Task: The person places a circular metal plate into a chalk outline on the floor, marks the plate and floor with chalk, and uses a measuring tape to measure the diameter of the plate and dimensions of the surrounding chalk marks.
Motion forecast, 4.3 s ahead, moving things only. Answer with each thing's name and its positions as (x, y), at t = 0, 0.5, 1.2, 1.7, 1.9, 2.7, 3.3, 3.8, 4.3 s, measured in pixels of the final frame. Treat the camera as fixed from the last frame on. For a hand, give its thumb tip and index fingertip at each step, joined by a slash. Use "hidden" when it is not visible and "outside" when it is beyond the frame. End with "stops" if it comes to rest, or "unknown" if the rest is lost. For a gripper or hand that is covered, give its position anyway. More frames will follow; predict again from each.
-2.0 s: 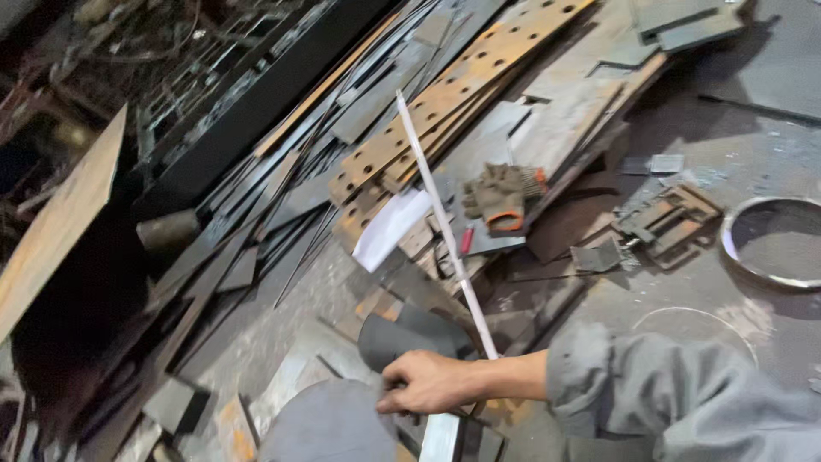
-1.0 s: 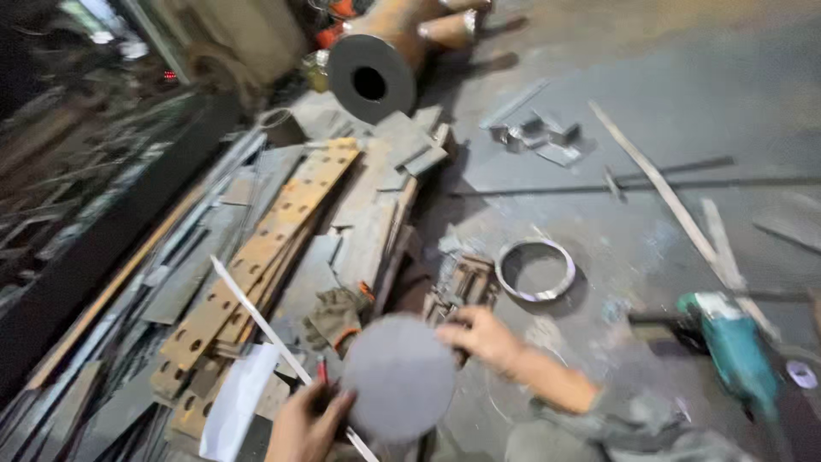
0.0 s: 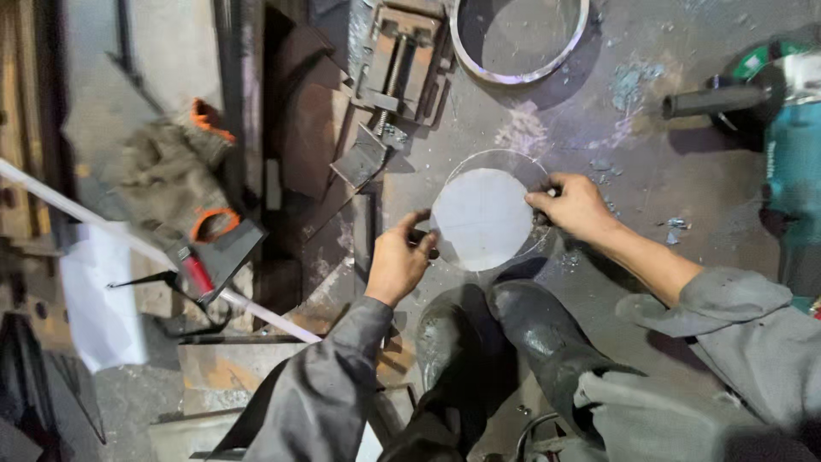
circular metal plate: (482, 219) (476, 185) (467, 175) (466, 175) (468, 176) (466, 179) (465, 182) (540, 192) (608, 199)
left hand: (432, 233)/(427, 209) (446, 216)/(427, 183) (456, 221)/(448, 175) (432, 207)/(412, 170) (429, 211)/(410, 178) (440, 218)/(421, 183) (443, 219)/(417, 187) (457, 196)/(447, 185) (509, 273)/(506, 271)
right hand: (528, 196)/(534, 196) (529, 178)/(535, 167) (508, 207)/(512, 174) (502, 205)/(508, 166) (503, 209)/(510, 167) (502, 212)/(507, 168) (499, 211)/(508, 166) (568, 180)/(583, 181) (643, 214)/(653, 211)

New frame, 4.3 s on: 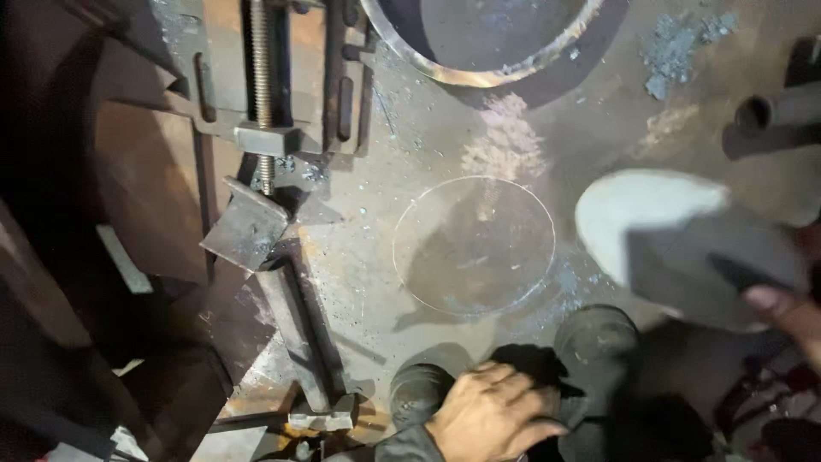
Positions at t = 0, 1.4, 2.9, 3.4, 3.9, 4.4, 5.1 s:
circular metal plate: (690, 249) (490, 306) (482, 256) (484, 243) (487, 236) stops
left hand: (559, 446)/(548, 413) (510, 434)/(482, 423) (482, 384)/(466, 375) (469, 316)/(420, 259) (474, 302)/(436, 241) (475, 298)/(438, 238) (386, 342)/(352, 317)
right hand: (754, 309)/(760, 280) (529, 259)/(530, 260) (518, 250)/(525, 242) (530, 290)/(551, 220) (535, 282)/(552, 217) (536, 280)/(552, 217) (570, 267)/(581, 224)

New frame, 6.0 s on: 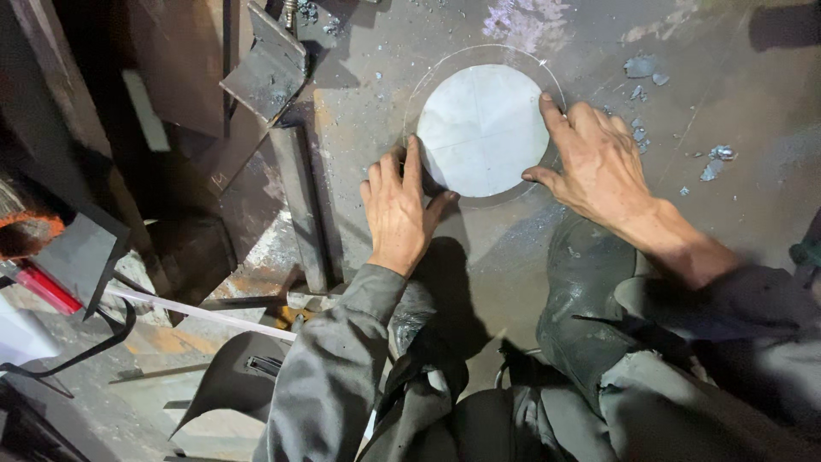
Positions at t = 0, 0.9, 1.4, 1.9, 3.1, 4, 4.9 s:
white measuring tape strip: (139, 296) (139, 296) (139, 296) (139, 296) (228, 255) (375, 334) (329, 256)
left hand: (452, 199)/(408, 137) (451, 200)/(413, 140) (450, 199)/(410, 140) (209, 274)/(158, 276) (333, 272)/(340, 261) (467, 312)/(444, 301) (366, 229)/(364, 233)
right hand: (528, 184)/(547, 100) (530, 186)/(544, 103) (530, 185)/(548, 103) (631, 125)/(625, 109) (515, 253)/(501, 210) outside (568, 145)/(574, 112)

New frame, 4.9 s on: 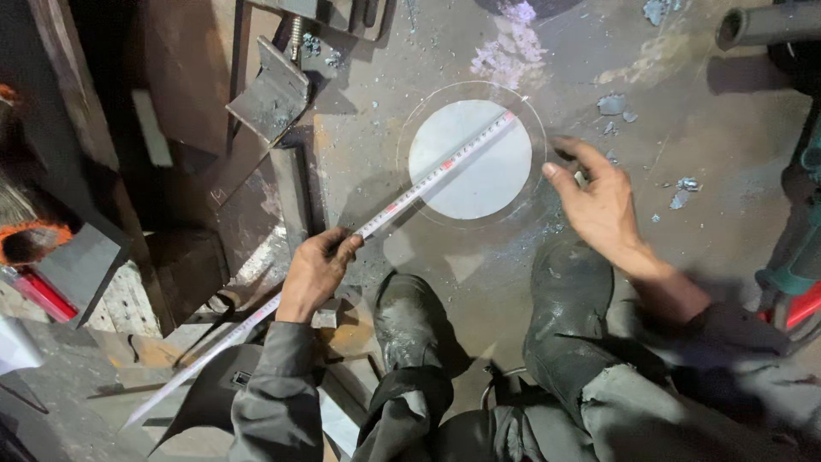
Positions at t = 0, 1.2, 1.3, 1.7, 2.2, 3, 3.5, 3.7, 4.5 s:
white measuring tape strip: (321, 266) (306, 262) (305, 263) (307, 265) (306, 263) stops
left hand: (358, 240)/(354, 244) (366, 229)/(360, 229) (367, 227)/(362, 228) (368, 229)/(358, 230) (366, 226)/(357, 229) (389, 215)/(382, 212) (391, 209)/(389, 204) (391, 209)/(389, 205) (391, 207)/(380, 205)
right hand: (549, 169)/(555, 139) (514, 182)/(520, 136) stops

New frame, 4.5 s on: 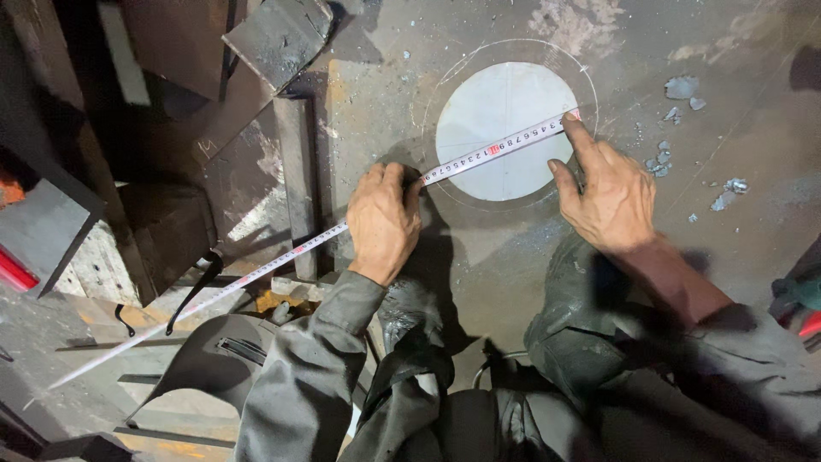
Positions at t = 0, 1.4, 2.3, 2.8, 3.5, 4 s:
white measuring tape strip: (321, 239) (323, 235) (326, 233) (323, 230) (333, 220) (320, 223)
right hand: (554, 170)/(571, 115) (559, 165)/(581, 110) (558, 163)/(588, 107) stops

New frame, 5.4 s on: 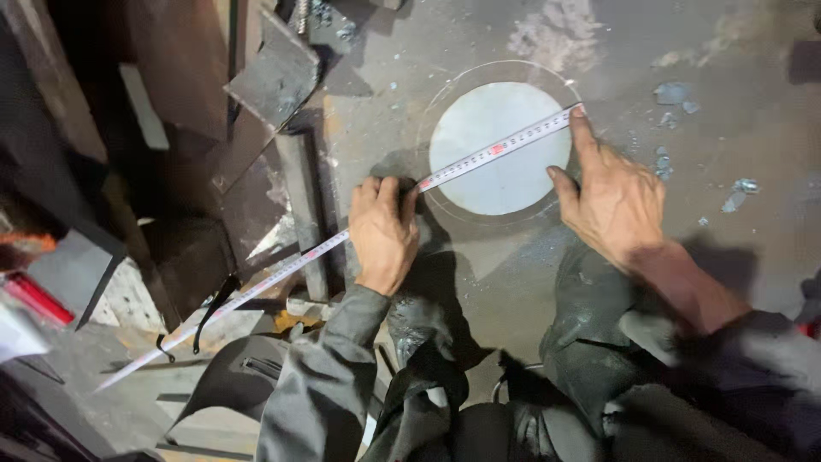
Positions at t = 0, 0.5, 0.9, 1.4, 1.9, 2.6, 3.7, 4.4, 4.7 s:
left hand: (410, 194)/(399, 190) (410, 191)/(399, 188) (410, 190)/(400, 183) (412, 190)/(402, 184) (412, 183)/(397, 179) (416, 183)/(403, 176) (425, 185)/(395, 175) stops

